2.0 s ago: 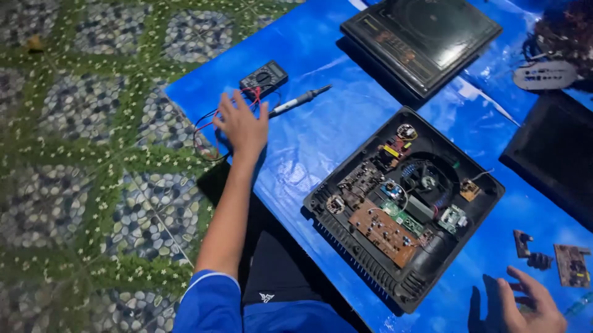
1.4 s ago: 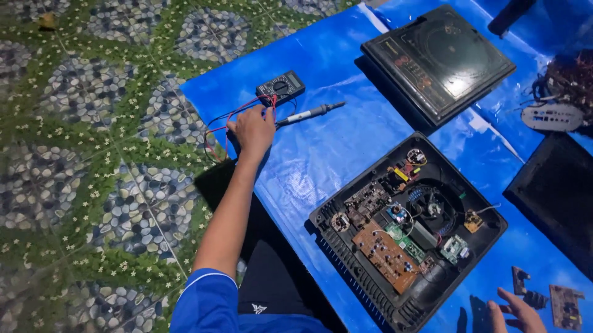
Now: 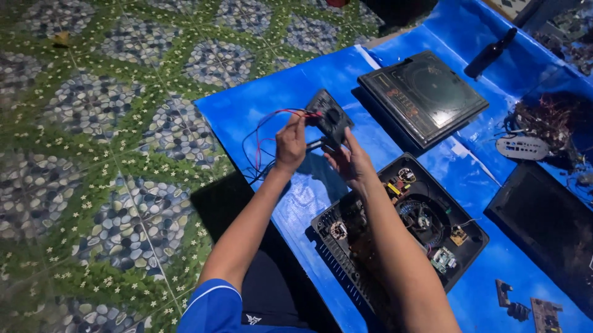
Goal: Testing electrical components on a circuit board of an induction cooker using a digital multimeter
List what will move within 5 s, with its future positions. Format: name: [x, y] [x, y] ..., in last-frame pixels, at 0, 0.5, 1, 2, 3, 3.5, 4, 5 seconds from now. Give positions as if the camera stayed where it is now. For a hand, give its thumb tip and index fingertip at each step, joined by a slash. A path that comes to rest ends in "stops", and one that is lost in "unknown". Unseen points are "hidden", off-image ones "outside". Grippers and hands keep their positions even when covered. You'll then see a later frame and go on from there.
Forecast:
black digital multimeter: [329, 117] [379, 83] outside outside outside [345, 94] [324, 125] [317, 134]
red test probe with lead: [258, 159] [280, 158] [302, 156] [294, 183] [248, 212] hidden hidden [212, 256]
left hand: [303, 119]/[309, 115] [282, 114]/[293, 114] [295, 128]/[303, 121] [275, 76]/[245, 67] [223, 161]/[226, 155] [166, 238]/[171, 238] [172, 255]/[176, 257] [180, 237]/[192, 261]
right hand: [349, 130]/[337, 138] [384, 85]/[391, 84] [491, 18]/outside outside outside [355, 92]/[357, 96] [332, 122]/[337, 108] [321, 133]/[324, 120]

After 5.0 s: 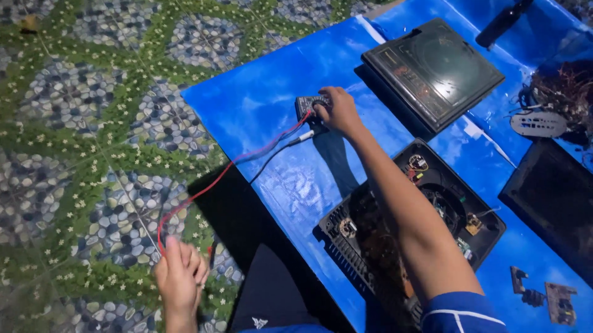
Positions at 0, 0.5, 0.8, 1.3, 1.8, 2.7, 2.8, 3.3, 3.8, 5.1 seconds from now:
black digital multimeter: [314, 108] [347, 132] stops
red test probe with lead: [208, 253] [316, 255] [358, 280] [398, 282] [383, 282] [396, 296] [400, 297] [412, 217] [406, 206] [411, 208]
black test probe with lead: hidden hidden hidden hidden hidden [353, 269] [354, 268] [355, 198] [350, 204] [350, 220]
left hand: [168, 239]/[184, 264] [271, 193]/[282, 224] [322, 213]/[330, 243] [391, 278]/[388, 293] [377, 290]/[384, 286] [361, 275]/[363, 283] [361, 272]/[364, 277] [367, 185]/[359, 184] [356, 195]/[363, 195] [331, 188]/[345, 204]
right hand: [319, 107]/[322, 91] [330, 281]/[319, 258] [361, 289]/[360, 276] [410, 280]/[407, 264] [404, 288]/[400, 276] [392, 302]/[391, 290] [393, 299]/[391, 289] [419, 217]/[418, 213] [409, 204]/[407, 200] [407, 208]/[402, 205]

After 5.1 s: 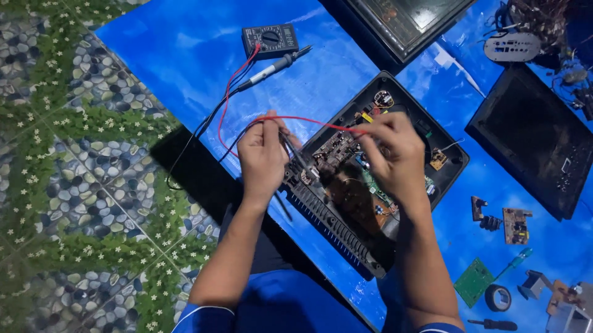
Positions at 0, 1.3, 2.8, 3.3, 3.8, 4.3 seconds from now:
red test probe with lead: [363, 132] [344, 142] stops
black test probe with lead: [294, 152] [307, 144] [308, 141] stops
left hand: [269, 116]/[287, 134] [320, 126]/[311, 140] [321, 119]/[317, 141] stops
right hand: [358, 133]/[354, 129] [345, 143]/[346, 140] stops

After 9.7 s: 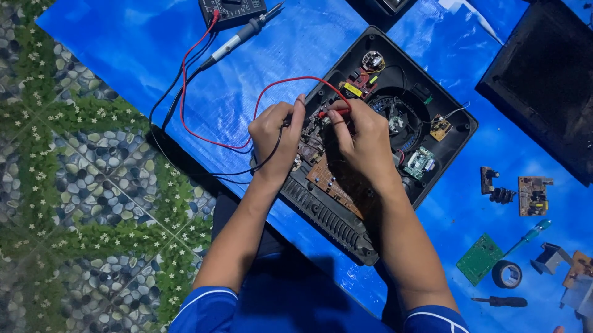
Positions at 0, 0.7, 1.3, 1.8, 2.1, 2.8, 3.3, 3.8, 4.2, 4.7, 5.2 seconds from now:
right hand: [332, 112]/[331, 112] [334, 101]/[334, 100] [317, 110]/[323, 108] [316, 112]/[321, 109] [316, 113]/[321, 111] [319, 112]/[321, 110] stops

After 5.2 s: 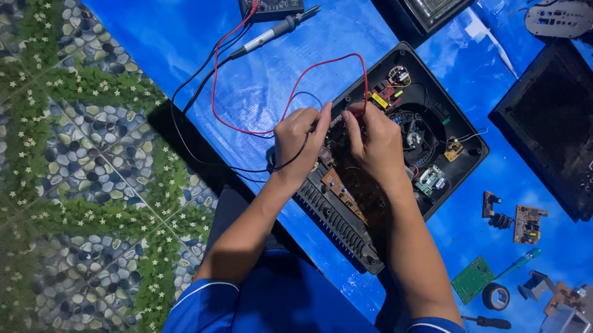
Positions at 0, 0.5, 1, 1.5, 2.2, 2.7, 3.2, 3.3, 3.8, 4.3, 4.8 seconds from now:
red test probe with lead: [358, 113] [358, 114] [355, 115] [354, 115] [355, 149] [359, 150] [362, 149] [365, 149] [368, 142] [383, 137] [384, 133]
black test probe with lead: [313, 126] [313, 129] [313, 130] [313, 129] [298, 144] [303, 148] [305, 148] [304, 149] [307, 149] [312, 138] [314, 134]
left hand: [326, 103]/[319, 129] [325, 105]/[318, 130] [326, 107]/[318, 131] [326, 106]/[319, 129] [317, 118]/[308, 145] [320, 124]/[312, 149] [323, 125]/[314, 151] [322, 125]/[314, 150] [327, 125]/[318, 150] [333, 113]/[325, 138] [337, 109]/[329, 134]
right hand: [346, 115]/[347, 114] [345, 115]/[348, 117] [344, 116]/[347, 120] [342, 117]/[345, 119] [349, 148]/[351, 143] [356, 149]/[356, 145] [362, 149]/[362, 145] [364, 149]/[365, 144] [369, 142]/[368, 136] [386, 138]/[384, 131] [388, 133]/[384, 127]

